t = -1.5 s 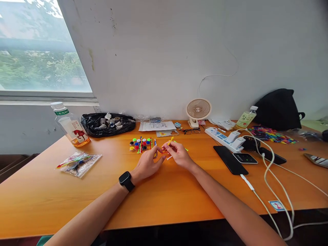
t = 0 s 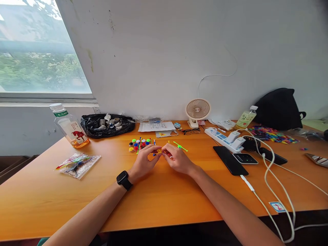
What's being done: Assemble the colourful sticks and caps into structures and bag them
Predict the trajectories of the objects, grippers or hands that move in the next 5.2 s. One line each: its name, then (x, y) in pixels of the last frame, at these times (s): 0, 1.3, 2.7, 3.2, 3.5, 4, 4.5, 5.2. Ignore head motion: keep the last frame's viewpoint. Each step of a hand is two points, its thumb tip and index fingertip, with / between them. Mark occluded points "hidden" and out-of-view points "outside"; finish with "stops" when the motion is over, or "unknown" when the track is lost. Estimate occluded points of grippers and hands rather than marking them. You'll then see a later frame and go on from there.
yellow stick with yellow cap: hidden (159, 149) (161, 149) (167, 142) (180, 135) (185, 142) stops
left hand: (161, 154)/(163, 149) (158, 147)/(159, 147) (159, 148)/(159, 148) (152, 144)/(152, 141) (145, 144)/(146, 142) (146, 149)/(147, 148) (152, 147)/(153, 147) (155, 153)/(155, 147)
right hand: (164, 154)/(163, 156) (167, 150)/(166, 150) (164, 152)/(161, 144) (169, 145)/(169, 147) (182, 137)/(183, 139) (187, 144)/(189, 148) (186, 137)/(186, 142) (171, 144)/(174, 151)

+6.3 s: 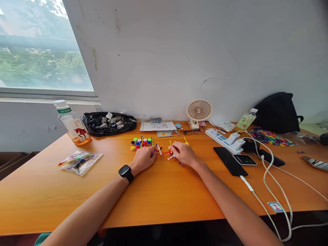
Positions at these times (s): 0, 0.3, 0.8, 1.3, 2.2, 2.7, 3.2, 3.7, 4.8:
black stick: (155, 148) (156, 146) (162, 151) (165, 147) (165, 153) (163, 153) (162, 154) (163, 155) (165, 150)
black cap: hidden hidden hidden (157, 150) (161, 151) (160, 152) (159, 154) (163, 153) (164, 150)
white stick: (159, 150) (159, 147) (157, 142) stops
left hand: (156, 152)/(157, 152) (154, 147)/(155, 148) (162, 152)/(162, 153) (161, 151)/(162, 145) (164, 154)/(163, 149) (164, 155)/(165, 151) (165, 154)/(163, 153) (163, 151)/(164, 148) (163, 152)/(161, 148)
right hand: (171, 146)/(174, 152) (169, 148)/(170, 151) (167, 153)/(163, 149) (168, 148)/(167, 150) (166, 154)/(165, 157) (166, 154)/(166, 158) (166, 153)/(163, 155) (169, 146)/(165, 142) (165, 150)/(165, 151)

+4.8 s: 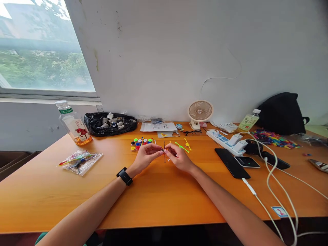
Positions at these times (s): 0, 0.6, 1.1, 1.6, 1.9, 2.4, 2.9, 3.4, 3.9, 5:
black stick: (165, 152) (194, 136) (186, 143) (186, 143) hidden hidden hidden hidden hidden (189, 146)
black cap: (164, 151) (195, 138) (187, 143) (187, 144) hidden hidden hidden hidden hidden hidden
white stick: (155, 142) (155, 142) (155, 142) (155, 142) (158, 143) (165, 142) (165, 141) (174, 139) (174, 139) (164, 142)
white cap: (146, 141) (146, 141) hidden hidden hidden hidden hidden hidden hidden (156, 147)
green stick: (152, 143) (152, 143) (152, 143) hidden hidden hidden (152, 146) (158, 147) stops
left hand: (163, 153)/(161, 149) (155, 153)/(154, 151) (150, 149)/(152, 141) (160, 156)/(162, 150) (160, 156)/(161, 150) (161, 152)/(165, 148) (153, 147)/(152, 144) (154, 149)/(153, 148) (147, 147)/(150, 145) (160, 149)/(158, 146)
right hand: (164, 151)/(165, 152) (194, 138)/(194, 139) (184, 142)/(186, 144) (182, 143)/(185, 146) (182, 143)/(185, 146) (175, 143)/(172, 138) (172, 144)/(169, 145) (173, 145)/(171, 143) (174, 143)/(171, 139) (169, 145)/(168, 147)

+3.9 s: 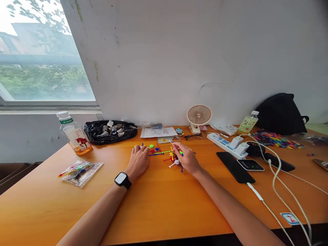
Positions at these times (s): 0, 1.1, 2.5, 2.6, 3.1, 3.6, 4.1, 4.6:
white stick: (174, 146) (163, 148) (164, 161) (163, 158) (164, 157) (165, 158) (195, 139) (195, 144)
white cap: hidden (157, 154) (163, 158) (162, 157) (163, 158) (165, 158) hidden hidden
left hand: (148, 153)/(151, 151) (161, 155)/(158, 152) (163, 158)/(162, 156) (161, 156)/(160, 155) (162, 156)/(160, 156) (164, 158)/(162, 159) (157, 160)/(160, 157) (156, 159)/(157, 157)
right hand: (175, 148)/(171, 145) (169, 151)/(169, 152) (169, 154)/(164, 147) (169, 155)/(166, 154) (165, 158)/(167, 159) (164, 161)/(165, 163) (191, 140)/(192, 145) (189, 141)/(189, 143)

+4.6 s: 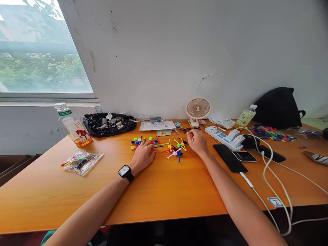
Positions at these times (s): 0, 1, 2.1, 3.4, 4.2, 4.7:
left hand: (155, 151)/(156, 148) (160, 154)/(162, 149) (152, 149)/(155, 140) (161, 150)/(160, 145) (161, 151)/(160, 147) (160, 150)/(160, 149)
right hand: (187, 133)/(188, 135) (160, 154)/(158, 147) (174, 140)/(170, 141) (165, 147)/(165, 147) (166, 147)/(164, 149) (165, 148)/(163, 150)

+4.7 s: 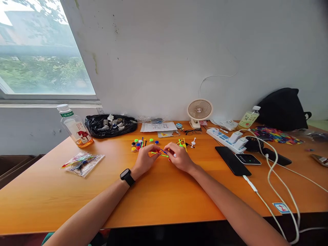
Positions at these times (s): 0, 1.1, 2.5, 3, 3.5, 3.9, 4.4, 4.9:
red stick: (161, 151) (163, 149) (152, 143) (159, 145) (167, 145) (187, 142) hidden hidden
red cap: (159, 151) (162, 149) (152, 144) (159, 145) (167, 147) (188, 144) hidden hidden
left hand: (161, 152)/(161, 150) (162, 149)/(162, 147) (153, 142)/(155, 143) (157, 145)/(156, 143) (160, 151)/(162, 150) (159, 156)/(162, 155) (159, 154)/(159, 156) (160, 152)/(162, 152)
right hand: (166, 150)/(164, 152) (171, 144)/(169, 133) (166, 152)/(165, 153) (165, 152)/(164, 148) (168, 150)/(168, 151) (183, 143)/(188, 148) (182, 140)/(187, 146) (167, 151)/(165, 151)

